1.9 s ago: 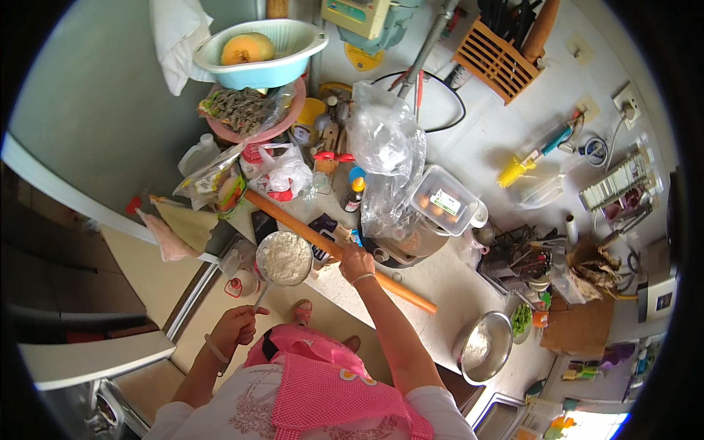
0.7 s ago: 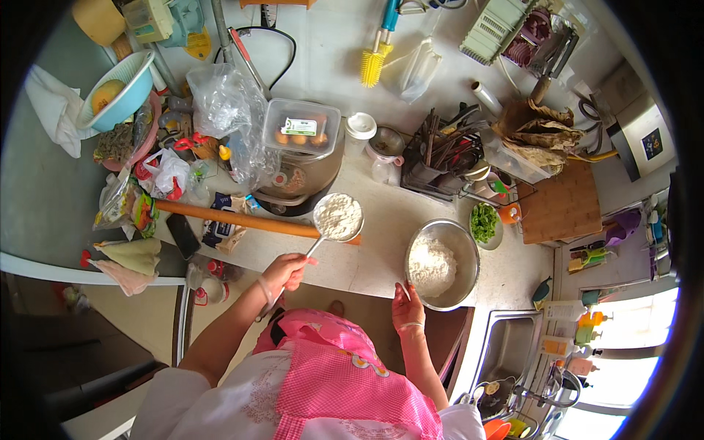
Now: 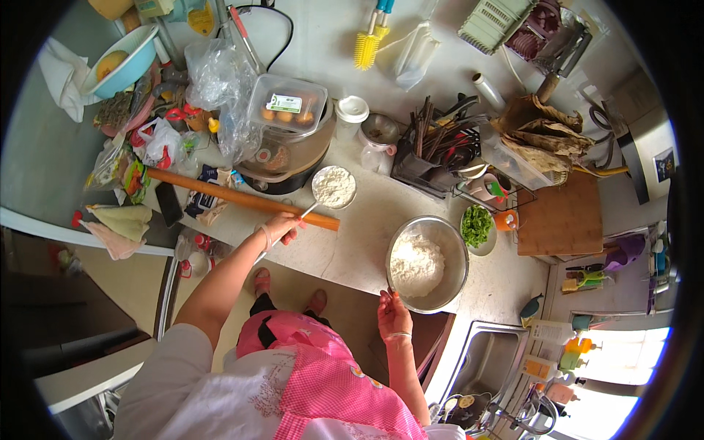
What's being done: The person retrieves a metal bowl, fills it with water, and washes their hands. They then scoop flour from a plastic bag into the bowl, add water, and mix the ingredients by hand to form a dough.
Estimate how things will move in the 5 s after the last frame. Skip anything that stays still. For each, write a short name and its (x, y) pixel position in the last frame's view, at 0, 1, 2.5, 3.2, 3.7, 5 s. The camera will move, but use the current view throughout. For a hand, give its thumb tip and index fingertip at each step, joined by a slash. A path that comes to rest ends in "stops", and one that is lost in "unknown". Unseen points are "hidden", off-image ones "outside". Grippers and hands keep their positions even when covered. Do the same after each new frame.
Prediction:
steel mixing bowl with flour: (427, 263) (405, 264) stops
light wooden cutting board with metal handle: hidden hidden (120, 91) (146, 85) (137, 90) (30, 281)
left hand: (301, 219)/(304, 228) (138, 324)/(140, 319) (78, 303)/(80, 304) (78, 304)/(81, 306) (84, 310)/(86, 311) (28, 290)/(26, 284)
right hand: (397, 296)/(391, 290) (172, 293)/(173, 289) (120, 74)/(123, 68) (148, 63)/(149, 49) (138, 68)/(138, 63) (25, 270)/(22, 263)

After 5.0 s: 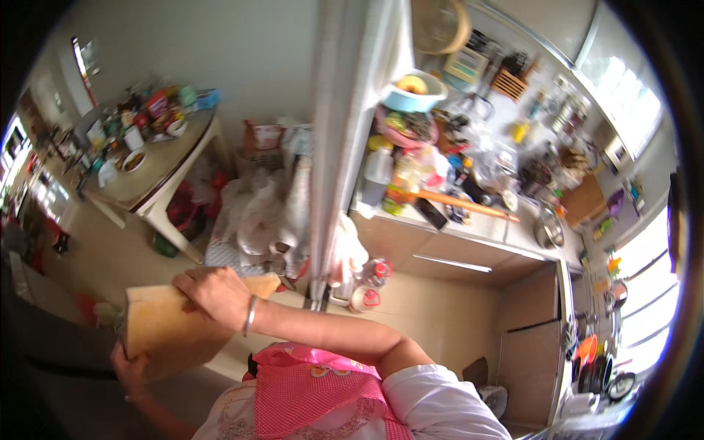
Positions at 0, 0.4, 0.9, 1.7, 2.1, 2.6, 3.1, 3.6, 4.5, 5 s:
steel mixing bowl with flour: (549, 229) (549, 229) (549, 229) (543, 229) (546, 217) (537, 200) (544, 210) (562, 230) (578, 254) (577, 251)
light wooden cutting board with metal handle: (181, 328) (398, 312) (549, 273) (573, 291) (568, 275) (548, 249) (540, 246) (538, 243) (534, 241) (532, 241)
left hand: (143, 350)/(138, 337) (366, 332)/(355, 326) (548, 249)/(549, 244) (532, 236)/(529, 240) (530, 224)/(528, 224) (523, 209)/(520, 207) (528, 217)/(527, 214) (546, 233)/(545, 231) (566, 257)/(565, 255) (565, 254)/(563, 251)
right hand: (193, 302)/(191, 284) (466, 300)/(491, 273) (541, 330)/(532, 316) (564, 325)/(565, 323) (565, 305)/(565, 302) (548, 277)/(547, 277) (539, 269)/(536, 269) (541, 271)/(535, 275) (540, 270)/(537, 272) (551, 280)/(546, 282)

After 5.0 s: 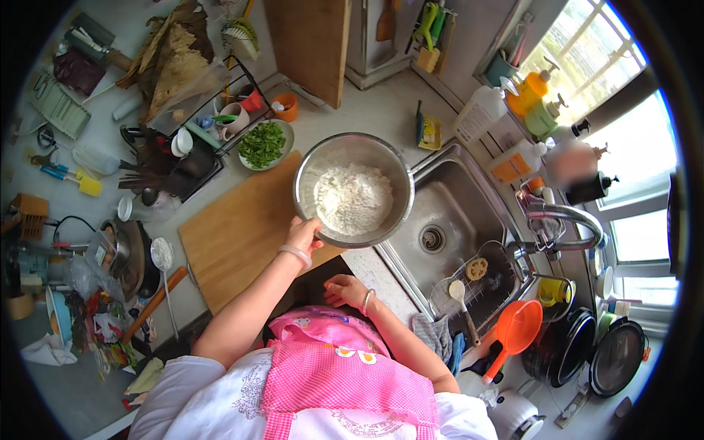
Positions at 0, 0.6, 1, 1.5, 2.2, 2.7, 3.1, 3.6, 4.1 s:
steel mixing bowl with flour: (353, 190) (320, 213) (316, 217) (324, 217) stops
orange plastic water scoop: (518, 328) (518, 328) (518, 328) (518, 328) (518, 328) (513, 319) (502, 324) (430, 259) (232, 213)
left hand: (321, 223)/(315, 218) (287, 241)/(278, 239) (276, 233)/(273, 237) (248, 260)/(240, 247) (381, 296)/(376, 295) (471, 350)/(468, 352) (478, 362)/(471, 360) (426, 336)/(431, 329) (220, 288)/(232, 284)
right hand: (326, 284)/(324, 286) (338, 291)/(337, 287) (457, 301)/(457, 293) (505, 270)/(509, 265) (503, 295)/(510, 290) (480, 354)/(484, 351) (465, 363)/(471, 358) (394, 351)/(409, 328) (365, 256)/(379, 242)

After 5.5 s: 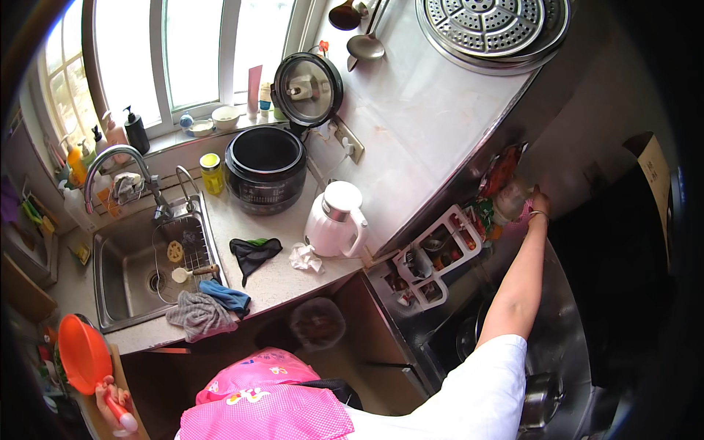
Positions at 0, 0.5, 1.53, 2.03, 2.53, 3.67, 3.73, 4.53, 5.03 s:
orange plastic water scoop: (86, 355) (94, 350) (77, 366) (77, 424) (84, 427) (96, 382) (98, 391) (87, 417) (87, 411)
small white seasoning spoon: hidden hidden (382, 214) (87, 311) (124, 267) hidden hidden hidden hidden
left hand: (100, 381)/(107, 377) (108, 377)/(117, 373) (99, 397)/(106, 392) outside outside (125, 401)/(132, 395) (127, 410)/(133, 403) outside/(110, 439) (101, 434)/(106, 430)
right hand: (536, 183)/(533, 193) (541, 186)/(543, 188) (414, 219)/(410, 227) (92, 292)/(92, 292) (146, 257)/(145, 256) (532, 165)/(548, 166) (476, 164)/(488, 156) (107, 345)/(102, 324) (115, 364)/(102, 354)

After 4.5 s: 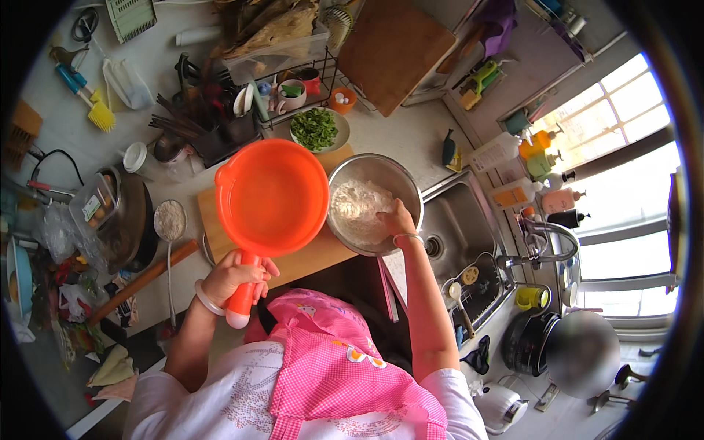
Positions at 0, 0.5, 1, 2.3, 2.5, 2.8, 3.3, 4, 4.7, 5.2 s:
orange plastic water scoop: (272, 199) (284, 193) (314, 187) (328, 182) (326, 181) (325, 180) (327, 178) (301, 182) (285, 182) (311, 182)
left hand: (264, 272)/(272, 274) (278, 264)/(285, 266) (305, 253)/(309, 257) (309, 240)/(312, 243) (307, 240)/(311, 242) (307, 239)/(310, 240) (305, 237)/(310, 238) (287, 246)/(292, 248) (276, 248)/(283, 250) (293, 246)/(297, 248)
right hand: (378, 214)/(395, 200) (347, 216)/(354, 194) (357, 211)/(355, 195) (366, 217)/(364, 208) (372, 204)/(374, 187) (370, 221)/(375, 205) (364, 200)/(367, 184) (351, 198)/(354, 182) (354, 227)/(345, 215) (361, 227)/(357, 212)

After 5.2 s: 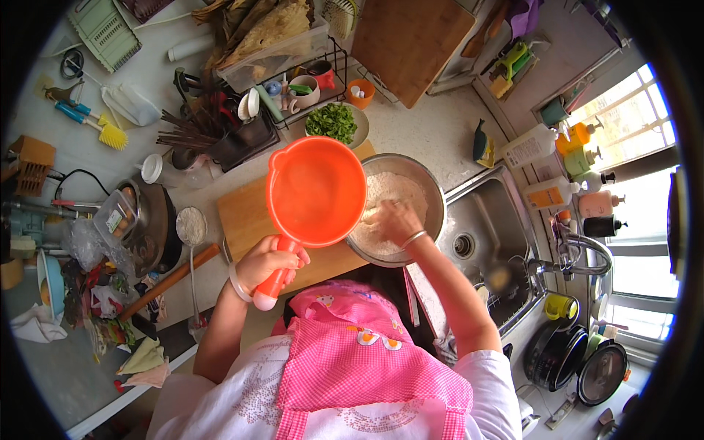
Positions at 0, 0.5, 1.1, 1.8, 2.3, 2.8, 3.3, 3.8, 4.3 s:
orange plastic water scoop: (316, 192) (329, 195) (294, 191) (290, 198) (291, 200) (290, 201) (293, 202) (299, 202) (304, 202)
left hand: (297, 260)/(303, 260) (305, 258)/(312, 255) (281, 258)/(288, 259) (275, 266)/(286, 268) (278, 269)/(287, 270) (279, 270)/(290, 272) (281, 272)/(292, 274) (290, 271)/(300, 272) (293, 269)/(303, 271)
right hand: (382, 229)/(379, 212) (399, 230)/(404, 217) (386, 214)/(389, 205) (394, 216)/(383, 206) (373, 206)/(379, 185) (385, 211)/(378, 200) (366, 211)/(365, 190) (402, 225)/(402, 208) (377, 233)/(368, 225)

